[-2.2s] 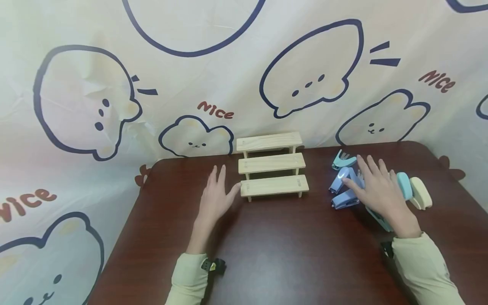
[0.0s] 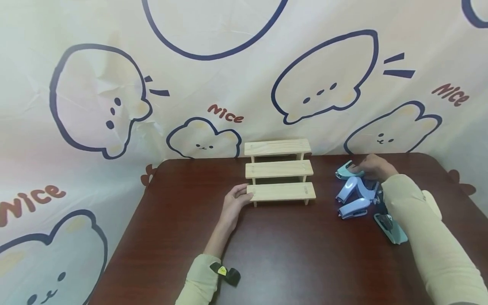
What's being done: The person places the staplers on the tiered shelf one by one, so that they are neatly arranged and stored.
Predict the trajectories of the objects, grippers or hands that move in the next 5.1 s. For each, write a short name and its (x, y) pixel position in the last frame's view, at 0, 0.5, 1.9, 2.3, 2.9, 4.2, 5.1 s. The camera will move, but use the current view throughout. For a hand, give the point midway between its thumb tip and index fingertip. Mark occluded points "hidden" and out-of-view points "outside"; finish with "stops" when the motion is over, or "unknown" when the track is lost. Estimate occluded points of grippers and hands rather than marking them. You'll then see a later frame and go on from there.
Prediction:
light turquoise stapler: (348, 171) (341, 172) (341, 165) (343, 162) (344, 142) (305, 137) (302, 137)
right hand: (350, 170) (348, 176) (337, 163) (339, 161) (338, 137) (300, 129) (297, 129)

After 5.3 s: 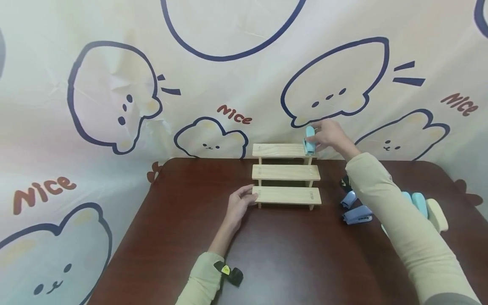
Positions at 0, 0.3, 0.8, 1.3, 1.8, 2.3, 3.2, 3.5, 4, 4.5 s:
light turquoise stapler: (406, 197) (406, 197) (406, 197) (406, 197) (406, 197) (406, 197) (401, 194) stops
right hand: (305, 133) (303, 132) (312, 127) (343, 151) (384, 168) unknown

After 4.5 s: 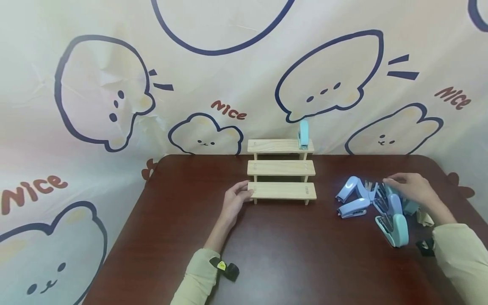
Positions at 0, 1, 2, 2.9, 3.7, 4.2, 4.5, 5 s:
light turquoise stapler: (393, 189) (396, 183) (382, 140) (337, 119) (307, 126) (292, 132) (288, 134) (284, 136)
right hand: (384, 180) (392, 176) (382, 125) (337, 104) (304, 113) (289, 119) (283, 124) (278, 128)

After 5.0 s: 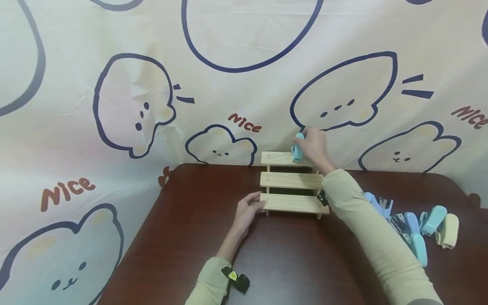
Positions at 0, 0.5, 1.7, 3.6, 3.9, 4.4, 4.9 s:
light turquoise stapler: (433, 220) (433, 220) hidden hidden (418, 205) hidden hidden
right hand: (292, 140) (292, 136) (365, 138) unknown

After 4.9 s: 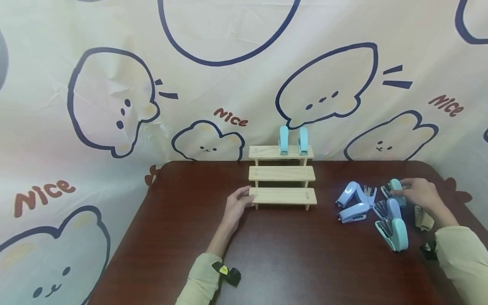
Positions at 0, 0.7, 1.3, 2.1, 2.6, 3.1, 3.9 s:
light turquoise stapler: hidden (397, 171) (376, 144) (331, 122) (302, 123) (279, 128) (264, 141)

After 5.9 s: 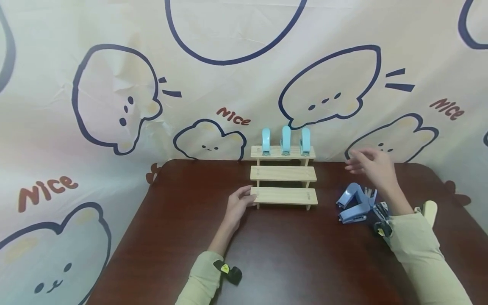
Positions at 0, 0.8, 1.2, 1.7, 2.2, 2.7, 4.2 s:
periwinkle blue stapler: (348, 196) (348, 196) (347, 194) (346, 193) (346, 193) (348, 187) (316, 170)
right hand: (346, 152) (357, 175) (351, 179) (342, 184) (341, 186) (345, 178) (310, 160)

